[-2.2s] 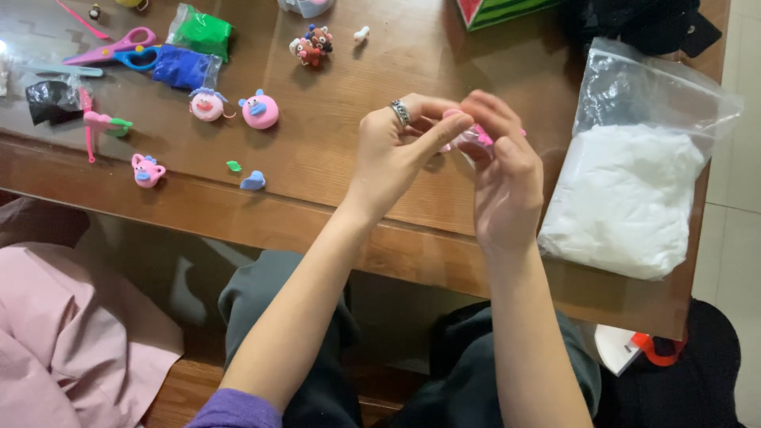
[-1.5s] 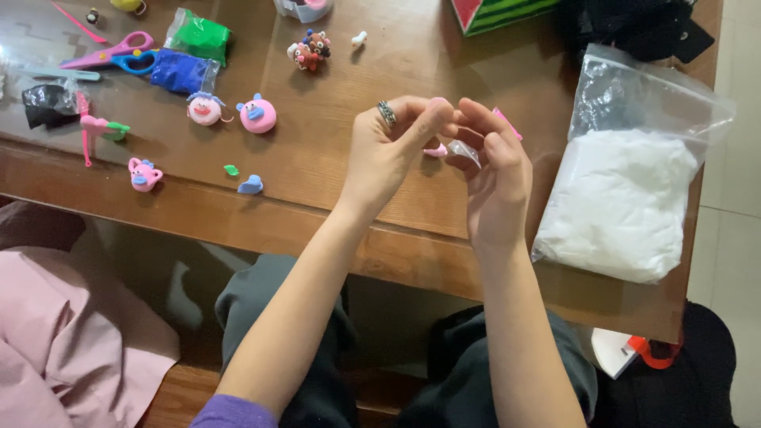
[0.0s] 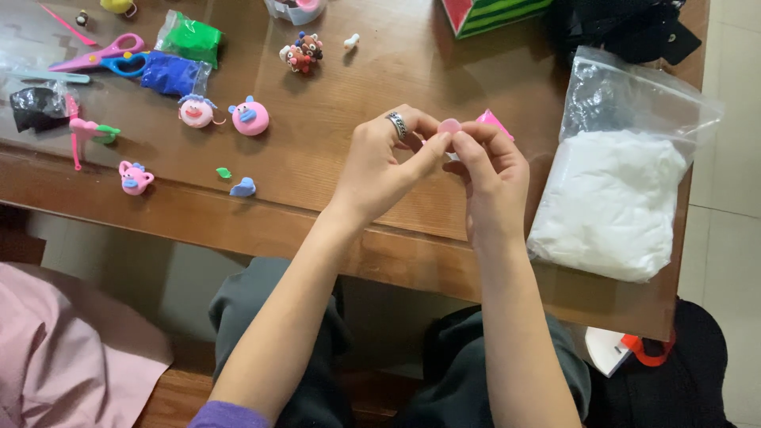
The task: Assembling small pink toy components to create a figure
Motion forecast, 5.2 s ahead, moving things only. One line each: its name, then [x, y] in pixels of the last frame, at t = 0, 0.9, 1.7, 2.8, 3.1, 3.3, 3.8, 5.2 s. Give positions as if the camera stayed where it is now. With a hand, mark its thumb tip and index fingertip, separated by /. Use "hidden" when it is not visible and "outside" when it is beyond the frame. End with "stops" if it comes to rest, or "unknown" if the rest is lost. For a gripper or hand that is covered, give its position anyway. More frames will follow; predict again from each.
pink clay flower bud: [430, 153] [430, 153] hidden [439, 117] [443, 114] [443, 108] [450, 109] [461, 127]
flat pink clay petal: [449, 126] [496, 123] [503, 121] [490, 123] [488, 120] [487, 119] [479, 124] [507, 126]
left hand: [453, 137]/[452, 140] [438, 131]/[449, 124] [435, 154]/[452, 109] [449, 126]/[435, 68] [455, 129]/[435, 72] [452, 126]/[436, 71] [449, 113]/[453, 77] [473, 150]/[469, 111]
right hand: [459, 135]/[455, 130] [498, 127]/[495, 125] [504, 122]/[496, 121] [481, 124]/[483, 116] [485, 123]/[479, 120] [490, 123]/[479, 121] [482, 131]/[470, 125] [499, 126]/[501, 115]

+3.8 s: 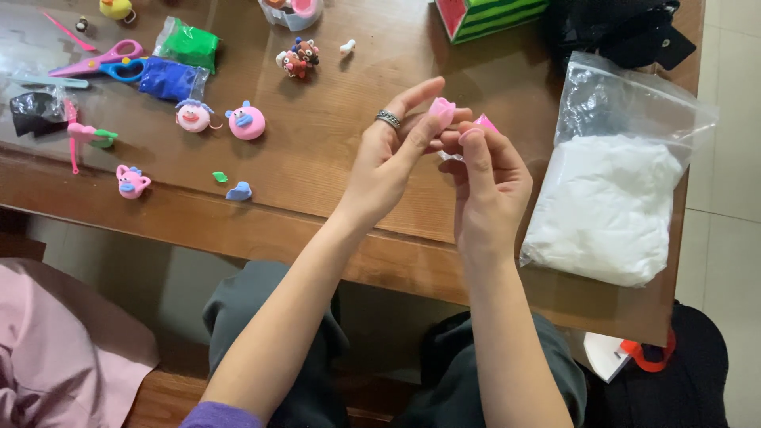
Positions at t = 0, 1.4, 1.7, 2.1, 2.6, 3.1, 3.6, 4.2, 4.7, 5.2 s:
pink clay flower bud: [441, 113] [452, 131] [449, 129] [444, 115] [442, 113] [448, 119] [447, 119] [448, 117] [454, 127] [448, 120]
flat pink clay petal: [471, 128] [499, 130] [501, 128] [492, 126] [486, 129] [489, 128] [484, 129] [479, 132] [489, 143] [491, 145]
left hand: [440, 118]/[444, 81] [464, 154]/[461, 115] [461, 153]/[457, 113] [446, 129]/[460, 98] [440, 120]/[457, 96] [448, 123]/[468, 103] [447, 119]/[466, 103] [446, 123]/[466, 103] [461, 149]/[460, 102] [456, 140]/[464, 104]
right hand: [474, 135]/[462, 129] [491, 130]/[493, 119] [491, 130]/[490, 121] [490, 129]/[479, 126] [495, 127]/[477, 133] [493, 125]/[480, 129] [482, 126]/[477, 129] [483, 130]/[480, 129] [498, 141]/[473, 119] [495, 141]/[476, 118]

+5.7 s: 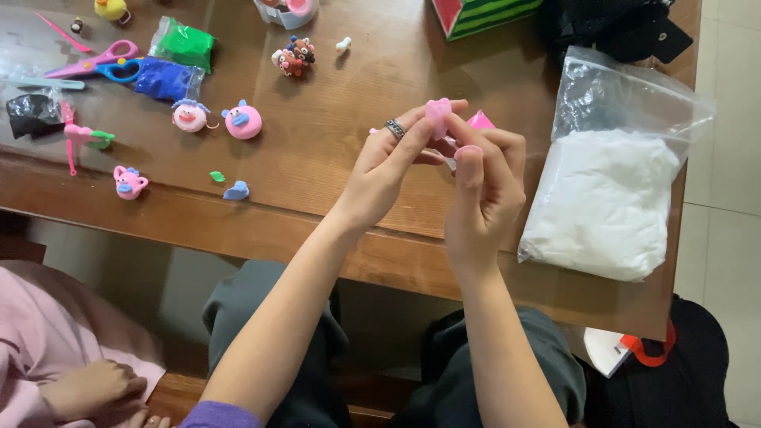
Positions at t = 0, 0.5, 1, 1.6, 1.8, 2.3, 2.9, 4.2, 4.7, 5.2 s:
pink clay flower bud: [438, 117] [441, 122] [452, 147] [453, 146] [453, 145] [456, 144] [451, 144] [444, 169] [441, 166] [438, 172]
left hand: [430, 120]/[461, 102] [446, 141]/[456, 102] [447, 157]/[470, 126] [447, 158]/[470, 127] [446, 158]/[471, 129] [446, 156]/[473, 127] [443, 152]/[469, 142] [428, 151]/[446, 188] [421, 154]/[453, 177] [419, 157]/[456, 169]
right hand: [464, 148]/[453, 116] [463, 147]/[467, 132] [449, 161]/[467, 161] [452, 156]/[472, 161] [450, 157]/[471, 163] [451, 152]/[470, 165] [454, 152]/[464, 167] [413, 179]/[454, 153] [412, 179]/[440, 135] [409, 187]/[439, 144]

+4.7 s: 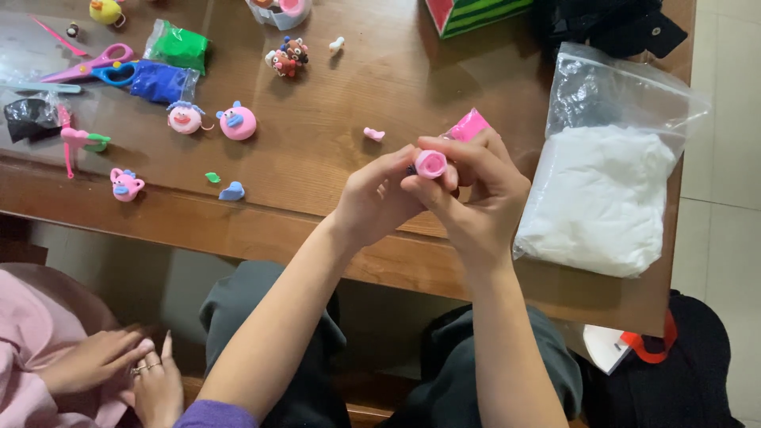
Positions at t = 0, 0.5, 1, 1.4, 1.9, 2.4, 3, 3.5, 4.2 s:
pink clay flower bud: [430, 164] [427, 170] [431, 160] [433, 162] [433, 133] [443, 132] [435, 132] [423, 125] [433, 122]
left hand: [412, 152]/[444, 175] [411, 156]/[447, 167] [410, 155]/[453, 151] [406, 152]/[456, 142] [413, 131]/[437, 152] [397, 111]/[413, 134] [373, 144]/[367, 109] [423, 148]/[420, 115] [417, 147]/[418, 112]
right hand: [402, 177]/[428, 133] [398, 185]/[427, 142] [410, 170]/[440, 130] [405, 173]/[435, 129] [436, 147]/[420, 126] [453, 128]/[423, 133] [438, 138]/[434, 129] [437, 122]/[435, 111] [447, 120]/[442, 110]

